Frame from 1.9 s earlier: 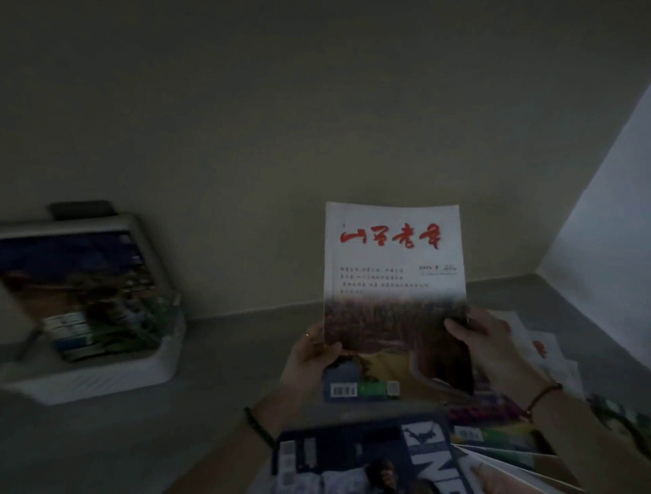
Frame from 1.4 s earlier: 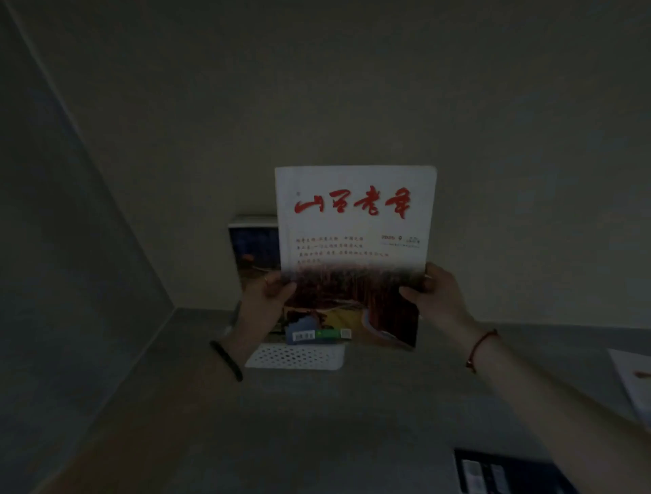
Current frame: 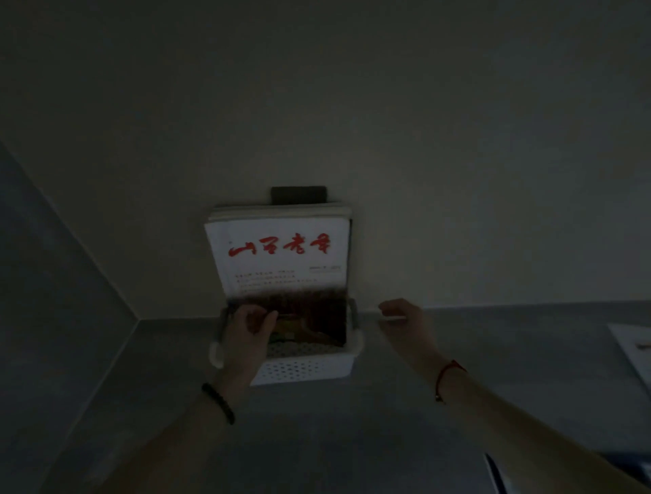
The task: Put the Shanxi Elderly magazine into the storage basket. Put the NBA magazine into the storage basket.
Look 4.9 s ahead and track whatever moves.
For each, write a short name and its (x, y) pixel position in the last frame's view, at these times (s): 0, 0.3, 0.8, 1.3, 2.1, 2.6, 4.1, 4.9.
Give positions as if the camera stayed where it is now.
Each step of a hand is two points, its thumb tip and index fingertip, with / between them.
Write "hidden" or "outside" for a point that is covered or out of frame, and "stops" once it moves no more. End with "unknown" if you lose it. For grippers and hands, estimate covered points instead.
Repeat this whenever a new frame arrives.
dark blue NBA magazine: (620, 471) (620, 471) (620, 471) outside (567, 402) (314, 228) (273, 261) (273, 261)
left hand: (272, 310)/(265, 312) (386, 362)/(380, 358) (600, 475)/(554, 428) (605, 489)/(591, 485) (433, 368)/(445, 363) (240, 263)/(238, 257) (236, 293)/(208, 283) outside/(646, 394)
right hand: (382, 324)/(379, 309) (512, 381)/(505, 359) outside outside (575, 416)/(565, 387) (380, 241)/(374, 242) (345, 295)/(365, 250) outside

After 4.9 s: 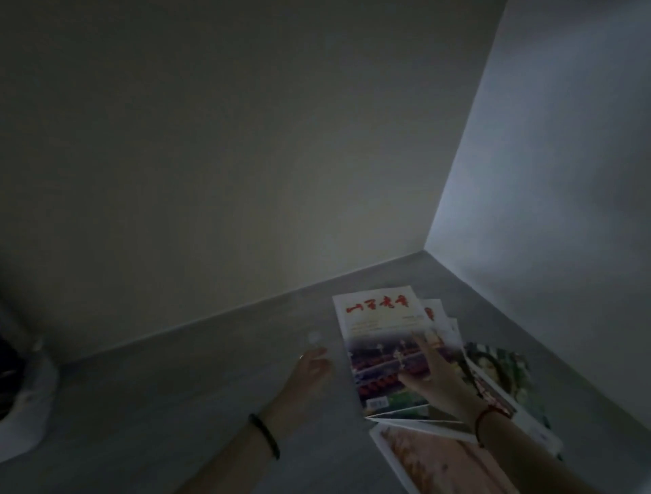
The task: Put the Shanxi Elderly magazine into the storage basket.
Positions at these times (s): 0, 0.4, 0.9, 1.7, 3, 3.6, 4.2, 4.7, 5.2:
Shanxi Elderly magazine with purple night-scene cover: (392, 349) (399, 349) (389, 307) outside outside stops
Shanxi Elderly magazine with brown landscape cover: (437, 316) (437, 316) (437, 316) (437, 316) (437, 316) (437, 316) (413, 359) (408, 342) (245, 323)
left hand: (330, 365)/(324, 354) (364, 361)/(369, 357) (348, 329)/(351, 318) outside outside (294, 394)/(286, 375) (379, 365)/(376, 365) (377, 346)/(373, 326) (152, 365)/(165, 355)
right hand: (395, 377)/(405, 332) (406, 406)/(414, 362) (415, 331)/(424, 309) (9, 298)/outside (15, 356)/(6, 378) (358, 383)/(360, 393) (420, 410)/(431, 368) (440, 358)/(452, 331) (283, 326)/(275, 305)

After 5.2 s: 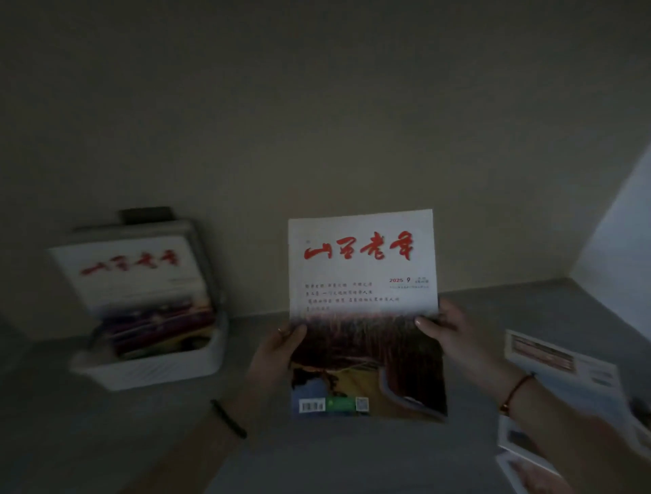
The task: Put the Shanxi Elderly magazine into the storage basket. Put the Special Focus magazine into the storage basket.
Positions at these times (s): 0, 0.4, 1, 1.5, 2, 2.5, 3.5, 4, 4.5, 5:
Shanxi Elderly magazine with brown landscape cover: (366, 316) (186, 266) (191, 305) (195, 306) (160, 304) stops
Special Focus magazine with blue and red cover: (565, 397) (565, 397) (565, 397) (565, 397) (565, 397) (565, 397) (543, 377) (259, 290) (125, 269) (161, 311)
left hand: (305, 332)/(316, 327) (75, 306)/(88, 302) (92, 318)/(99, 318) (94, 316)/(76, 322) (243, 333)/(242, 344) (472, 378)/(481, 402) (483, 402)/(487, 391) (214, 317)/(217, 321) (66, 298)/(75, 297) (102, 328)/(100, 326)
right hand: (414, 324)/(410, 302) (211, 273)/(204, 267) (198, 300)/(201, 304) (201, 297)/(207, 307) (323, 345)/(317, 352) (571, 430)/(579, 407) (574, 390)/(561, 394) (306, 301)/(299, 301) (173, 274)/(167, 274) (192, 308)/(194, 307)

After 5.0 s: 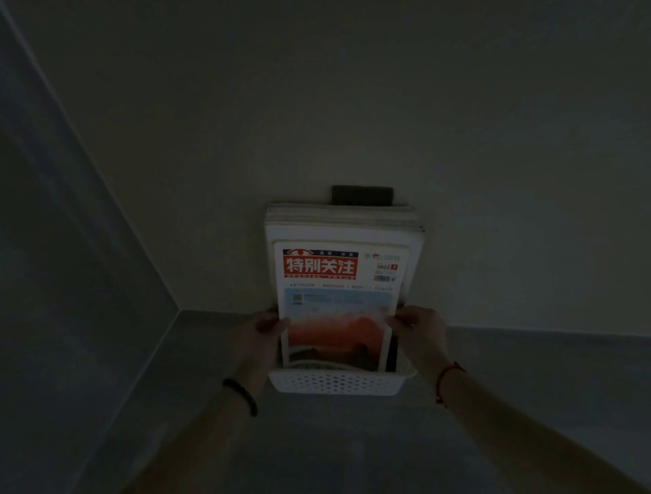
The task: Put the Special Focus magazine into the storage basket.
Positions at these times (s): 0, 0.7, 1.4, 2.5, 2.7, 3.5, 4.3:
Special Focus magazine with blue and red cover: (338, 308) (330, 321) (330, 321) (330, 321) (330, 321) (330, 321) hidden
Special Focus magazine with pink field cover: outside outside outside outside outside (371, 266) (337, 310)
left hand: (289, 321)/(289, 319) (387, 349)/(380, 354) outside outside outside (306, 287)/(300, 292) (292, 324)/(277, 333)
right hand: (387, 315)/(386, 313) (536, 355)/(525, 355) outside outside outside (447, 269)/(447, 267) (392, 309)/(390, 303)

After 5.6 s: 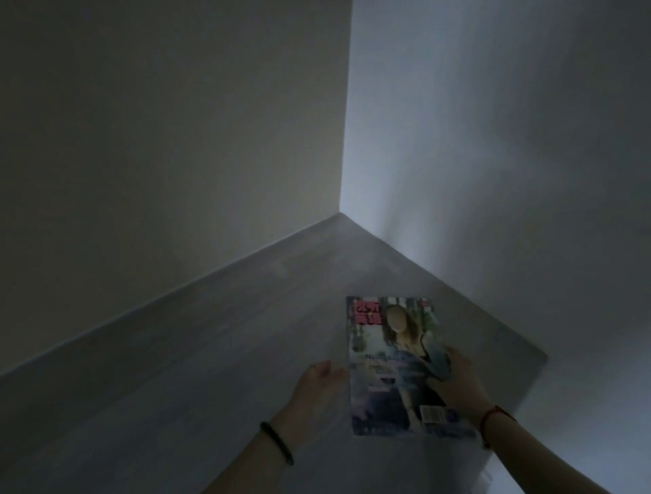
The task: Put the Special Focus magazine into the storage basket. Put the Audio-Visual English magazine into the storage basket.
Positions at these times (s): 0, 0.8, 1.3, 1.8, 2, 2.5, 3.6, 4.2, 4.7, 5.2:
Audio-Visual English magazine: (402, 367) (332, 356) outside hidden outside outside outside (72, 429) (347, 347) (475, 311)
white perforated storage basket: outside outside outside outside outside outside outside outside (322, 429) (428, 377)
stack of assorted magazines: outside outside outside outside outside outside outside (114, 270) (376, 227) (526, 218)
left hand: (346, 373)/(346, 375) (304, 356)/(312, 351) outside outside outside outside outside unknown
right hand: (422, 380)/(438, 354) (377, 364)/(379, 361) outside outside outside outside outside unknown

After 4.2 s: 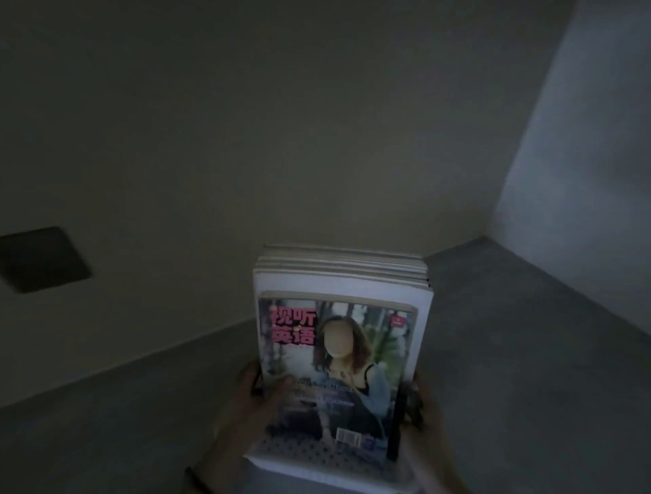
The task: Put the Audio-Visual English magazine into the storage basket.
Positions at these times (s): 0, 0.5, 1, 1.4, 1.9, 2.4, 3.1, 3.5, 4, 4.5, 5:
Audio-Visual English magazine: (356, 368) (556, 358) outside outside outside outside outside outside outside outside outside
white perforated storage basket: (351, 447) (536, 435) (650, 416) outside outside stops
stack of assorted magazines: (373, 255) (648, 247) outside outside outside outside outside outside outside outside outside

